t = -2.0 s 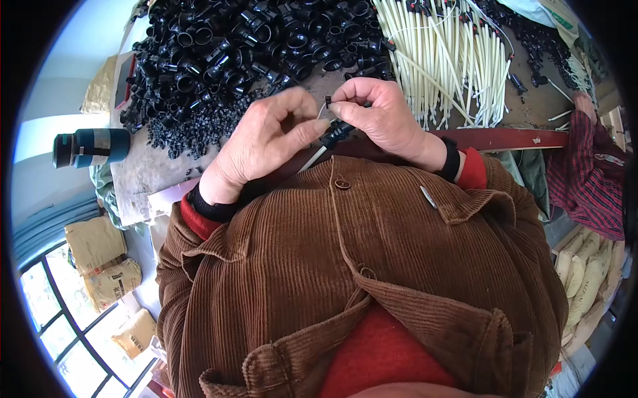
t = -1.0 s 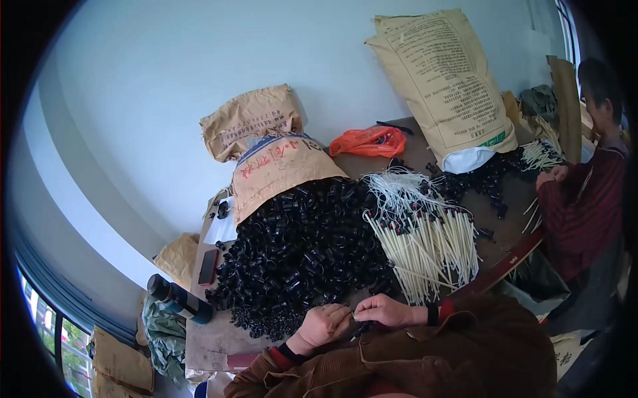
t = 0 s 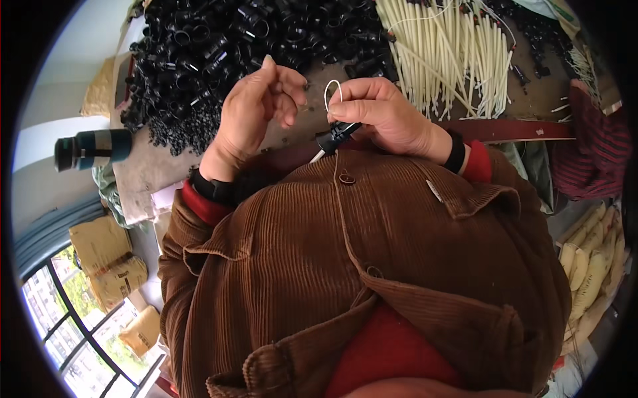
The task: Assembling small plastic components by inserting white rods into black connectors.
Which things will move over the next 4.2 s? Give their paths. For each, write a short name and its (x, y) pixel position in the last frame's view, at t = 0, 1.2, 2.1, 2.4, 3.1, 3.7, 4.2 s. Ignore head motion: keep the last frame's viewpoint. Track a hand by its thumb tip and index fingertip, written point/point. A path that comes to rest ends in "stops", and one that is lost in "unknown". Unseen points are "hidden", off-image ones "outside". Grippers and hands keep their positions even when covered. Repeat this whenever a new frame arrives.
white rod with black connector and string: (332, 139) (340, 151) (334, 149) (324, 146) (324, 139) (324, 167) (304, 138)
tiny black plastic clip: hidden hidden (271, 111) (285, 88) (315, 102) hidden hidden
left hand: (267, 61)/(303, 87) (239, 183)/(238, 183) (267, 123)/(267, 115) (282, 95)/(288, 82) (308, 92)/(311, 74) (321, 134)/(312, 145) (312, 128)/(298, 141)
right hand: (334, 118)/(333, 126) (341, 123)/(340, 136) (335, 120)/(336, 131) (323, 117)/(321, 122) (321, 109)/(319, 109) (325, 139)/(322, 138) (384, 60)/(382, 54)

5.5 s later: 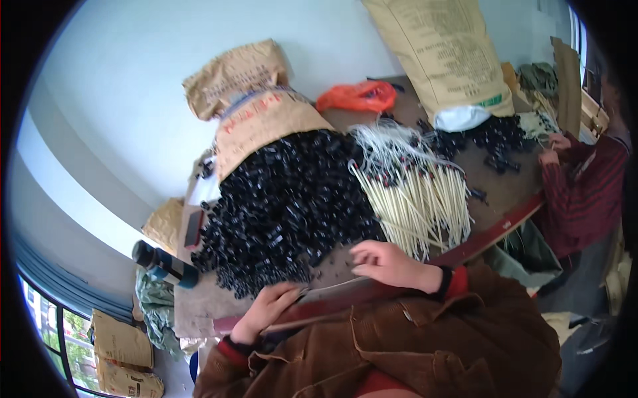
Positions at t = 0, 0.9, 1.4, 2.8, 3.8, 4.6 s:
white rod with string: hidden (417, 229) (402, 230) (351, 253) (324, 259) (308, 274)
black plastic connector: hidden (365, 247) (344, 248) (349, 255) (317, 258) (321, 268)
left hand: (297, 293)/(301, 294) (349, 270)/(355, 266) (343, 252)/(342, 247) (349, 264)/(353, 249) (327, 262)/(329, 262) (333, 277)/(331, 262)
right hand: (357, 270)/(353, 255) (418, 209)/(415, 209) (409, 219)/(406, 217) (353, 238)/(344, 223) (345, 251)/(347, 251) (346, 257)/(344, 255)

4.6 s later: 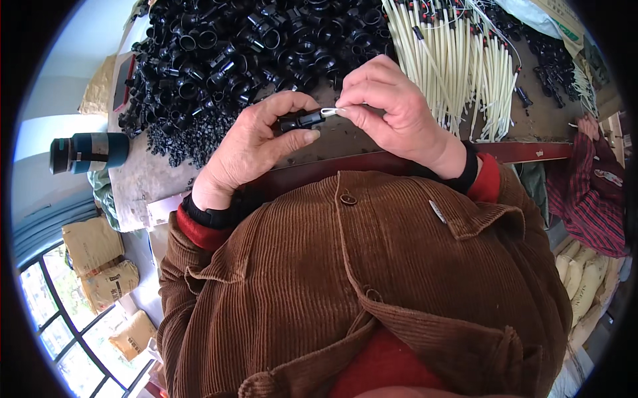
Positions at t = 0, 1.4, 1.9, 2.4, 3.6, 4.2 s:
white rod with string: (274, 129) (283, 143) (275, 161) (267, 183) (336, 133) (339, 139)
black plastic connector: (299, 121) (333, 144) (340, 157) (302, 172) (368, 138) (372, 144)
left hand: (317, 137)/(316, 111) (316, 139)/(319, 131) (324, 158)/(331, 148) (281, 150)/(292, 151) (338, 101)/(331, 101) (328, 110)/(335, 100)
right hand: (346, 108)/(345, 105) (341, 152)/(325, 102) (341, 162)/(321, 112) (310, 171)/(306, 160) (369, 125)/(369, 123) (373, 126)/(374, 129)

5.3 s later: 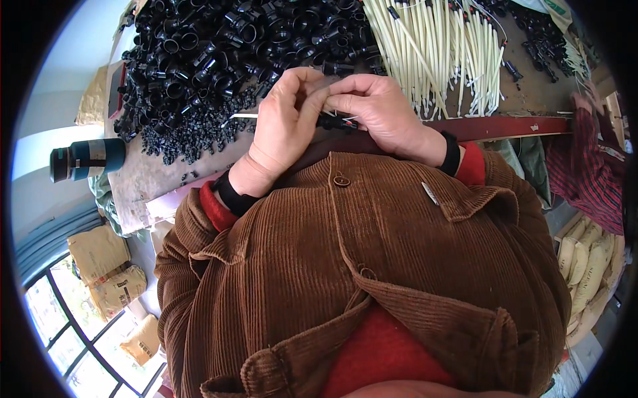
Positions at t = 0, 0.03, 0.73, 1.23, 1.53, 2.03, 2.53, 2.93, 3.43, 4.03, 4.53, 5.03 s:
white rod with string: (255, 116) (255, 116) (254, 118) (300, 138) (244, 127) (245, 128) (281, 124) (281, 141) (292, 145) (293, 145) (379, 144) hidden
black plastic connector: (337, 121) (337, 121) (343, 124) (337, 132) (342, 129) (331, 121) (326, 113) (335, 120) (353, 128) (326, 135) (410, 138) (481, 175)
left hand: (321, 93)/(317, 80) (321, 95)/(317, 83) (333, 117)/(318, 114) (315, 109)/(298, 104) (334, 130)/(321, 123) (332, 131)/(325, 118) (313, 77)/(315, 93) (313, 68)/(320, 94) (243, 148)/(240, 139) (275, 120)/(272, 107) (265, 88)/(268, 86) (468, 96)/(462, 97)
right hand: (331, 101)/(321, 94) (332, 100)/(323, 92) (338, 107)/(335, 76) (348, 130)/(333, 102) (346, 115)/(331, 77) (341, 130)/(316, 91) (333, 120)/(326, 90) (337, 101)/(333, 104) (353, 108)/(352, 114) (324, 118)/(325, 118) (415, 118)/(409, 125) (497, 166)/(491, 167)

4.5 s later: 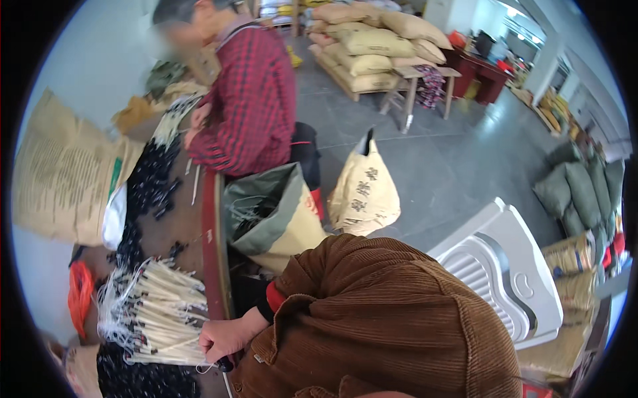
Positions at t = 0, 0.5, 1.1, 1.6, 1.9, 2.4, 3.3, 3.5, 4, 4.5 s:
black plastic connector: (225, 364) (248, 307) (261, 288) (263, 287) (261, 284) (258, 289) hidden hidden hidden hidden
left hand: outside (192, 322)/(196, 322) (238, 274)/(239, 263) (239, 268)/(232, 254) (235, 255)/(231, 249) (238, 265)/(237, 267) (250, 270)/(244, 279) (246, 268)/(245, 278) (243, 267)/(241, 280) (229, 280)/(226, 283)
right hand: (211, 363)/(218, 362) (236, 297)/(242, 297) (258, 274)/(257, 275) (255, 276)/(253, 275) (254, 267)/(255, 267) (257, 274)/(256, 273) (259, 284)/(259, 280) (259, 277)/(258, 275) (256, 277)/(256, 275) (251, 244)/(254, 248)

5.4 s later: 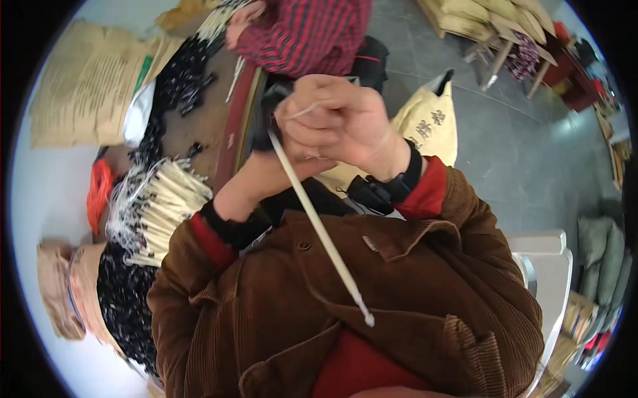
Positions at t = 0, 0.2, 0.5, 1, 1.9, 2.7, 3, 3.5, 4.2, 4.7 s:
white rod with string: (317, 224) (318, 244) (310, 239) (201, 228) (180, 326) (209, 373) outside (206, 376) (205, 375) hidden
black plastic connector: (266, 121) (260, 162) (251, 164) (158, 178) (177, 298) (197, 348) (192, 356) (195, 337) (202, 335) (199, 339)
left hand: (324, 166)/(331, 123) (314, 160)/(308, 114) (263, 180)/(276, 141) (169, 186)/(173, 167) (162, 294)/(170, 285) (195, 353)/(191, 345) (196, 364)/(188, 363) (195, 341)/(195, 345) (201, 341)/(193, 339) (198, 346)/(190, 338)
right hand: (321, 87)/(327, 112) (325, 85)/(333, 110) (294, 93)/(305, 116) (231, 131)/(244, 142) (182, 297)/(170, 292) (201, 352)/(194, 349) (197, 359)/(194, 355) (200, 336)/(195, 333) (206, 332)/(198, 331) (202, 343)/(195, 342)

